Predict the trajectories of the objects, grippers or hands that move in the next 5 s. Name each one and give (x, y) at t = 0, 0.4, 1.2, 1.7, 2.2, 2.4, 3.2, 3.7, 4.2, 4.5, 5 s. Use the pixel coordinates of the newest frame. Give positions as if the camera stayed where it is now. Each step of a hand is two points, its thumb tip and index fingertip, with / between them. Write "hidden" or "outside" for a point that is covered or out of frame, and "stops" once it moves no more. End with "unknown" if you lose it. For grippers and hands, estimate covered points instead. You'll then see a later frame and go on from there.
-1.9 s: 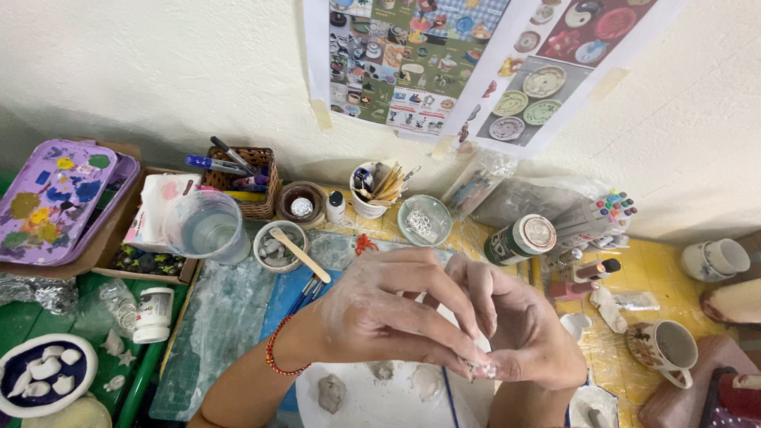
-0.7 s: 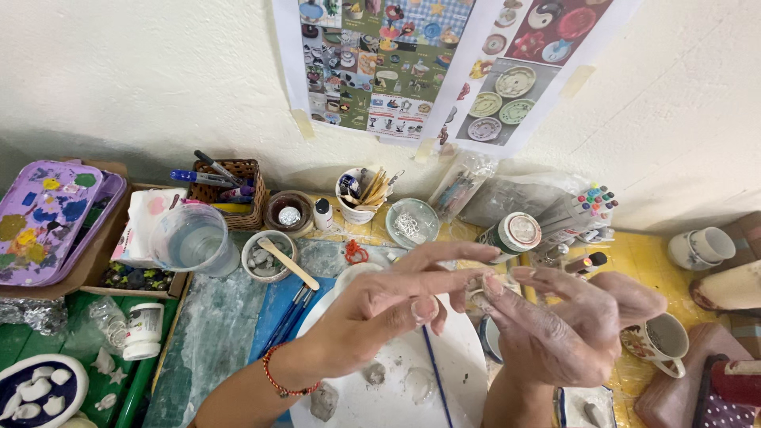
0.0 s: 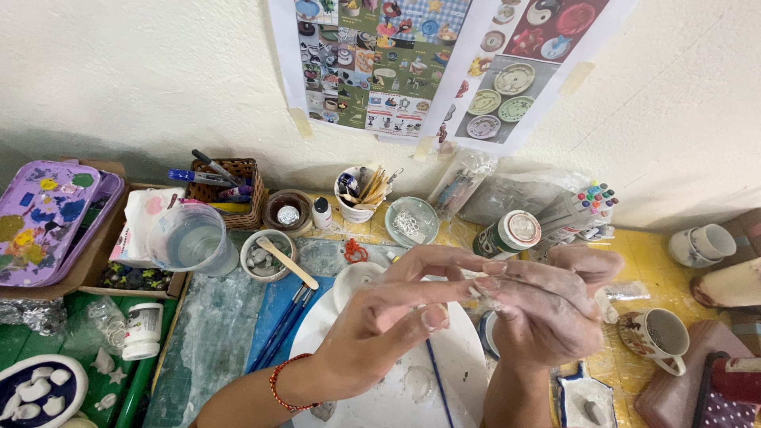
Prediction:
small grey clay piece: (476, 288) (457, 320) (450, 318) (446, 288) (460, 288) (473, 282) (448, 273) (449, 267) (457, 272) (455, 270) (481, 285)
left hand: (435, 321)/(476, 299) (447, 329)/(457, 309) (432, 324)/(442, 315) (431, 297)/(440, 281) (448, 302)/(441, 281) (449, 305)/(458, 286) (438, 290)/(459, 282) (437, 284)/(450, 278) (439, 279)/(453, 272) (439, 275)/(447, 271) (467, 333)/(465, 296)
right hand: (478, 303)/(489, 286) (450, 338)/(473, 309) (448, 327)/(456, 291) (440, 311)/(458, 274) (453, 290)/(467, 276) (473, 274)/(477, 270) (451, 341)/(464, 282) (478, 351)/(470, 262) (444, 286)/(473, 254) (457, 290)/(476, 259) (481, 317)/(472, 301)

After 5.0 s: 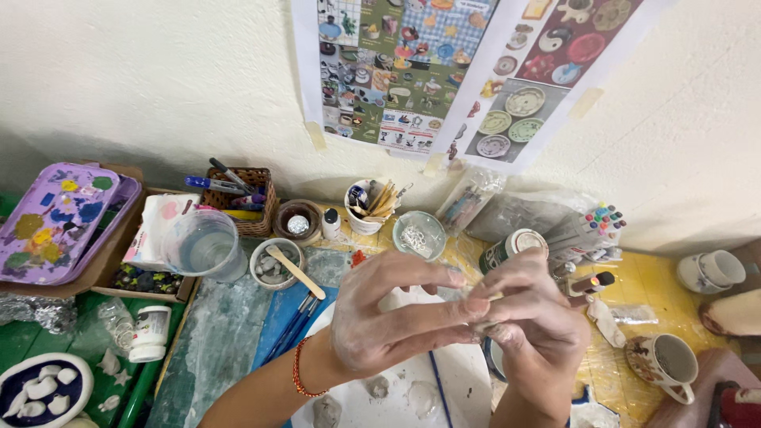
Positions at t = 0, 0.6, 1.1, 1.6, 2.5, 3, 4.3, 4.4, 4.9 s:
small grey clay piece: (491, 297) (455, 281) (461, 271) (462, 277) (483, 277) (450, 267) hidden hidden hidden
left hand: (475, 345)/(477, 307) (447, 302)/(450, 279) (443, 287)/(455, 271) (445, 294)/(461, 279) (472, 334)/(481, 281) (437, 291)/(449, 281) (425, 305)/(437, 298) (409, 288)/(423, 277) (355, 271)/(354, 256)
right hand: (490, 329)/(481, 314) (491, 285)/(469, 276) (460, 303)/(461, 274) (472, 289)/(467, 272) (475, 294)/(472, 289) (438, 290)/(449, 269) (473, 309)/(485, 300) (501, 288)/(505, 279) (487, 288)/(512, 278)

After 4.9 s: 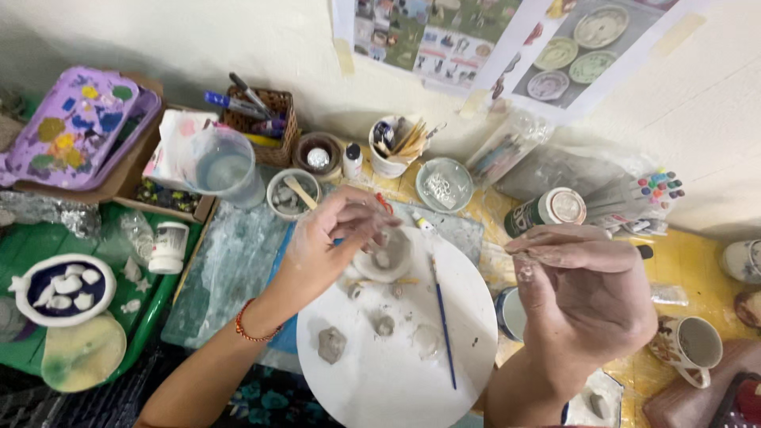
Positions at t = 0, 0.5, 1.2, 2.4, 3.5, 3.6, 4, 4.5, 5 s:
small grey clay piece: hidden hidden (491, 272) (487, 238) (520, 258) (525, 263) (529, 275) (537, 297) (533, 286)
blue-handled paintbrush: (444, 322) (444, 322) (444, 322) (444, 322) (573, 374) (587, 396) (606, 400) (542, 383) (520, 368)
left hand: (375, 225)/(376, 209) (354, 249)/(358, 235) (474, 285)/(480, 272) (468, 253)/(480, 242) (483, 263)/(508, 261) (485, 265)/(509, 268) (484, 269)/(514, 281) (497, 313)/(522, 296) (514, 315)/(529, 286)
right hand: (522, 254)/(553, 246) (493, 266)/(500, 255) (483, 274)/(517, 270) (551, 301)/(581, 276) (583, 405)/(591, 397) (585, 407)/(592, 398) (607, 393)/(589, 378) outside/(560, 417) outside/(538, 409)

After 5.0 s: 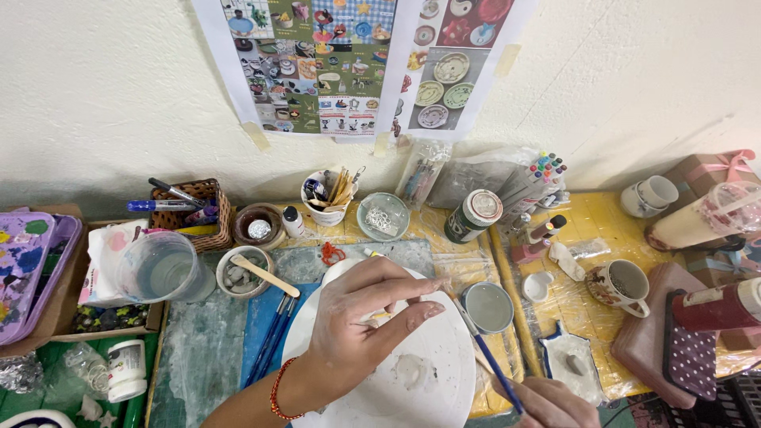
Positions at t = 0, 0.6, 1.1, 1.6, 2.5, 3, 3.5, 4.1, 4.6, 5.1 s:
small grey clay piece: (442, 282) (432, 256) (428, 247) (430, 244) (371, 234) (362, 251) (354, 254) (364, 272) (354, 267) (342, 277)
blue-handled paintbrush: (485, 351) (470, 323) (456, 327) (455, 316) (452, 343) (432, 349) (427, 352) (432, 348) (434, 344) (423, 349)
left hand: (436, 313)/(439, 283) (430, 296)/(432, 254) (422, 288)/(427, 246) (422, 287)/(428, 245) (350, 271)/(372, 233) (348, 289)/(364, 250) (344, 291)/(358, 251) (341, 323)/(362, 270) (347, 312)/(352, 263) (334, 329)/(341, 277)
right hand: (518, 404)/(512, 382) (496, 374)/(492, 365) (484, 372)/(478, 369) (470, 366)/(473, 357) (472, 348)/(461, 338) (440, 347)/(436, 341) (428, 352)/(429, 346) (445, 351)/(447, 341) (446, 350)/(447, 340) (436, 348)/(433, 341)

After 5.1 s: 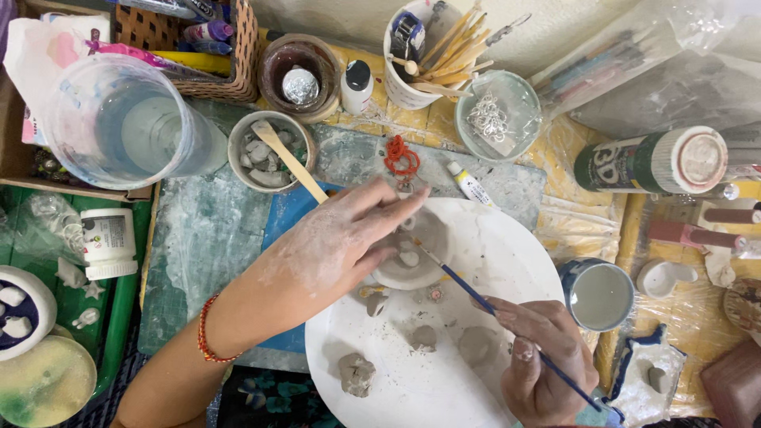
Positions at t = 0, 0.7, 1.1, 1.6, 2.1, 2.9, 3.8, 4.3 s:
small grey clay piece: (426, 190) (416, 192) (419, 191) (418, 190) (419, 189) (404, 185) (399, 187) (397, 186)
blue-handled paintbrush: (505, 323) (479, 323) (481, 325) (488, 320) (485, 322) (451, 335) (424, 334) (453, 335)
small grey clay bowl: (409, 248) (409, 248) (409, 248) (409, 248) (409, 248) (393, 260) (388, 260) (387, 260)
left hand: (392, 258)/(426, 192) (372, 255)/(417, 191) (375, 257)/(417, 190) (373, 260)/(417, 189) (374, 259)/(416, 190) (368, 316)/(400, 184) (363, 312)/(396, 188) (366, 310)/(395, 188)
right hand: (528, 334)/(521, 315) (480, 319)/(481, 311) (492, 326)/(489, 314) (495, 312)/(493, 304) (490, 312)/(488, 302) (459, 349)/(465, 335) (434, 339)/(430, 337) (467, 356)/(462, 340)

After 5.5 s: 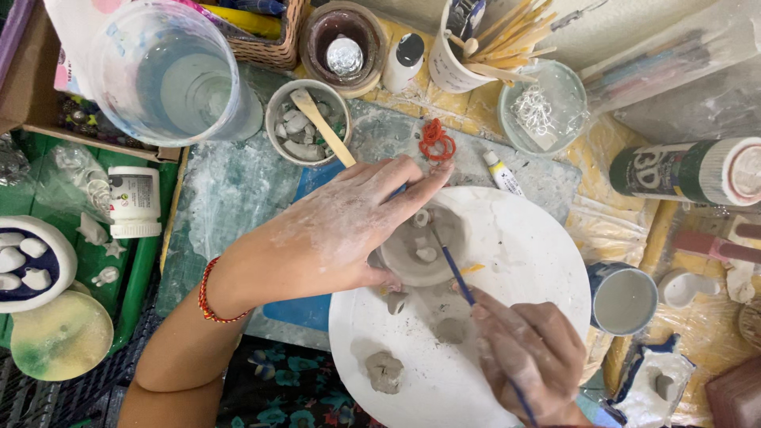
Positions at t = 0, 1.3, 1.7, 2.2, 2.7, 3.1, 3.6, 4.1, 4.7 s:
small grey clay piece: (448, 166) (444, 167) (443, 166) (443, 166) (442, 165) (444, 178) (415, 190) (401, 340) (422, 423)
blue-handled paintbrush: (482, 323) (482, 320) (505, 328) (469, 324) (498, 324) (528, 339) (571, 400) (490, 377) (498, 402)
small grey clay bowl: (423, 243) (418, 243) (416, 242) (420, 241) (418, 241) (413, 247) (421, 266) (488, 397) outside
left hand: (395, 296)/(446, 166) (392, 295)/(443, 166) (391, 297)/(438, 164) (392, 293)/(441, 165) (392, 296)/(438, 166) (380, 302)/(441, 175) (404, 323)/(416, 192) outside/(398, 370) outside
right hand: (477, 326)/(492, 327) (471, 319)/(489, 323) (534, 335)/(529, 325) (484, 332)/(483, 327) (519, 329)/(515, 323) (552, 352)/(546, 325) outside/(598, 415) outside/(512, 391) outside

